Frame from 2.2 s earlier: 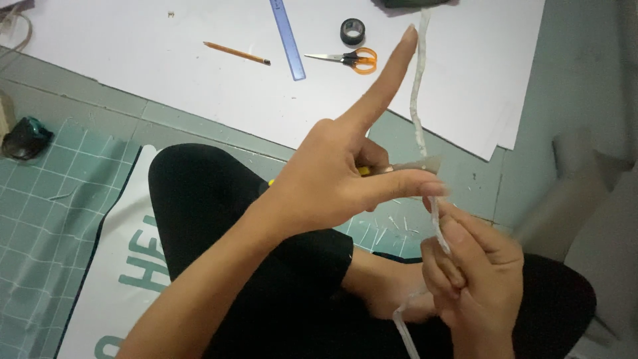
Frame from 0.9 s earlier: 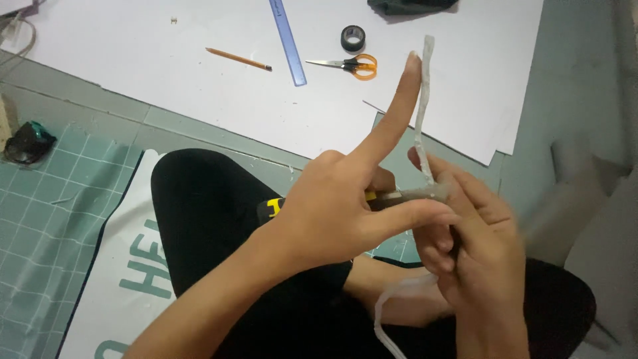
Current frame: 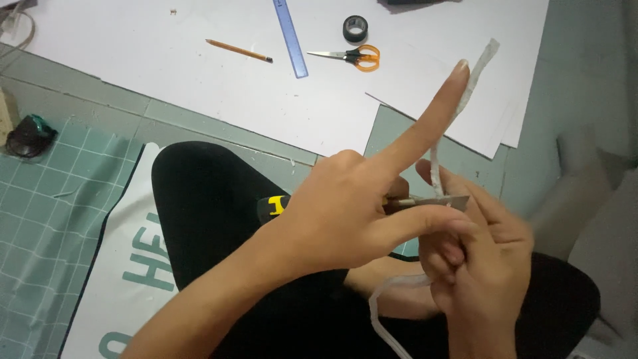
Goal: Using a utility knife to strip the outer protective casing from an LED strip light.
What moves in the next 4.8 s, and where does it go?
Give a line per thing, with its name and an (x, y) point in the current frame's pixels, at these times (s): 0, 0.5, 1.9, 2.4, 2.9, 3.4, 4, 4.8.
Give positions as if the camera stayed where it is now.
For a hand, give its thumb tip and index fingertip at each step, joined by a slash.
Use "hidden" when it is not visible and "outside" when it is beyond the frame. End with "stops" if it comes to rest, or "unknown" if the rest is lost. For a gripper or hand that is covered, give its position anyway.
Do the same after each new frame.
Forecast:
white LED strip light: (439, 194) (437, 198) (427, 206) (434, 204) (429, 207) (422, 208) (428, 204) (437, 204)
left hand: (467, 223)/(448, 79) (459, 226)/(458, 95) (454, 235)/(440, 76) (454, 231)/(467, 125) (448, 236)/(464, 129) (436, 232)/(452, 134) (442, 220)/(453, 167) (445, 233)/(457, 141)
right hand: (456, 194)/(427, 164) (453, 203)/(426, 171) (451, 216)/(422, 187) (447, 219)/(429, 186) (446, 225)/(416, 191) (446, 218)/(417, 200) (454, 219)/(422, 194) (454, 221)/(419, 185)

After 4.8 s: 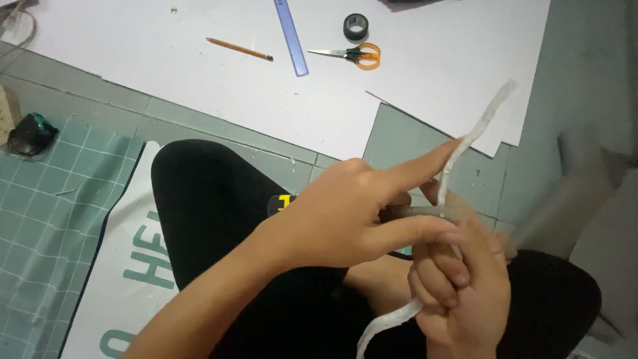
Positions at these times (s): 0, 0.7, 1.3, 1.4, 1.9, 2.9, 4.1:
yellow and black utility knife: (387, 212) (392, 216) (406, 217) (409, 217) (401, 176) (375, 190) (348, 233)
white LED strip light: (441, 204) (440, 206) (447, 230) (448, 235) (446, 231) (409, 248) (408, 245)
left hand: (449, 234)/(462, 141) (446, 225)/(461, 167) (450, 220)/(463, 171) (452, 218)/(463, 171) (429, 185)/(435, 159) (432, 209)/(425, 204) (396, 177)/(418, 163)
right hand: (458, 222)/(422, 185) (456, 217)/(425, 196) (458, 219)/(440, 216) (460, 216)/(436, 208) (455, 216)/(427, 192) (469, 186)/(454, 162) (457, 178)/(456, 159)

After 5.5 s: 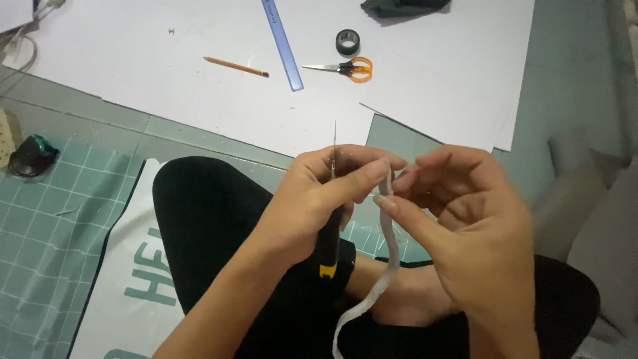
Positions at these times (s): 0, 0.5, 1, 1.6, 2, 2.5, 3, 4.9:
yellow and black utility knife: (330, 224) (339, 183) (326, 190) (319, 192) (319, 192) (319, 196) (309, 189) hidden
white LED strip light: (393, 259) (381, 257) (399, 253) (408, 250) (401, 249) (404, 254) (399, 250) (363, 242)
left hand: (377, 171)/(392, 170) (398, 173)/(406, 168) (365, 130)/(377, 125) (358, 133)/(364, 128) (364, 140)/(371, 135) (362, 143)/(366, 134) (330, 123)/(339, 118) unknown
right hand: (391, 211)/(421, 159) (402, 206)/(415, 138) (387, 220)/(387, 188) (388, 211)/(391, 155) (387, 210)/(380, 151) (384, 208)/(399, 131) (446, 237)/(471, 141) (443, 297)/(445, 268)

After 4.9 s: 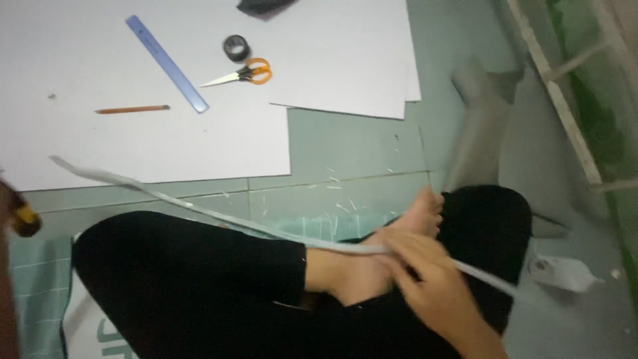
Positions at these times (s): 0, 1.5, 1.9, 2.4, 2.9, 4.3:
yellow and black utility knife: hidden (153, 140) (169, 163) (167, 198) (252, 189) (283, 171)
white LED strip light: (299, 240) (204, 126) (229, 146) (256, 186) (276, 166) (331, 182)
right hand: (385, 264)/(380, 237) (440, 153)/(404, 146) (454, 134)/(432, 126) (499, 129)/(491, 90) (543, 222)/(555, 192) (352, 181)/(326, 192)

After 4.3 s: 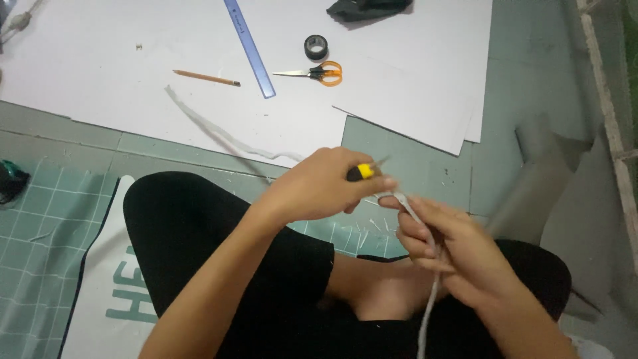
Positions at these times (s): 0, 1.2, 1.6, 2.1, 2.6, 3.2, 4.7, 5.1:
yellow and black utility knife: (359, 173) (315, 187) (344, 220) (326, 204) (307, 188) (303, 196) (334, 236) (335, 241)
white LED strip light: (399, 196) (378, 190) (371, 189) (356, 186) (345, 176) (354, 182) (392, 195) (387, 201)
left hand: (394, 188)/(374, 198) (356, 180)/(363, 153) (349, 213)/(326, 151) (308, 172)/(334, 149) (306, 155)/(325, 140) (327, 166)/(317, 145) (366, 238)/(341, 155) (372, 249)/(365, 162)
right hand: (419, 201)/(386, 204) (432, 208)/(389, 205) (429, 205)/(386, 194) (407, 206)/(365, 217) (381, 196)/(353, 197) (409, 211)/(379, 211) (414, 240)/(401, 208) (405, 246)/(386, 241)

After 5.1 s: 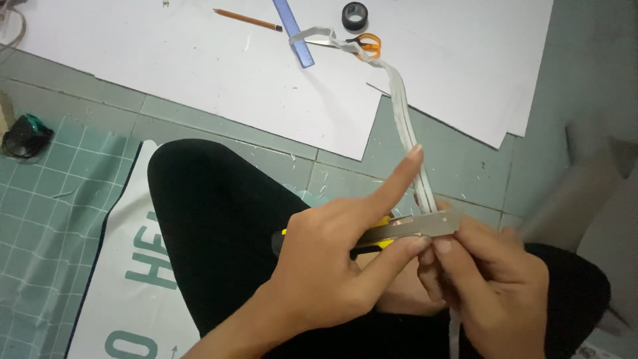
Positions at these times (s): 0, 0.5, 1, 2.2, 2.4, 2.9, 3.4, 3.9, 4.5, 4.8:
yellow and black utility knife: (373, 234) (372, 234) (375, 234) (334, 172) (351, 175) (326, 187) (332, 178) (345, 172) (370, 211) (370, 217)
white LED strip light: (425, 192) (428, 193) (432, 193) (403, 193) (393, 188) (385, 193) (400, 186) (411, 179) (425, 183) (431, 184)
left hand: (414, 247)/(415, 149) (419, 237)/(424, 156) (422, 234)/(430, 158) (388, 177)/(367, 98) (400, 194)/(377, 114) (371, 195)/(368, 146) (386, 194)/(374, 103) (398, 187)/(369, 87) (424, 218)/(398, 119) (428, 221)/(417, 126)
right hand: (441, 243)/(419, 235) (445, 243)/(424, 249) (448, 245)/(430, 251) (447, 224)/(401, 207) (427, 213)/(400, 200) (430, 220)/(399, 218) (410, 222)/(411, 193) (413, 212)/(420, 187) (433, 241)/(428, 201) (438, 249)/(426, 227)

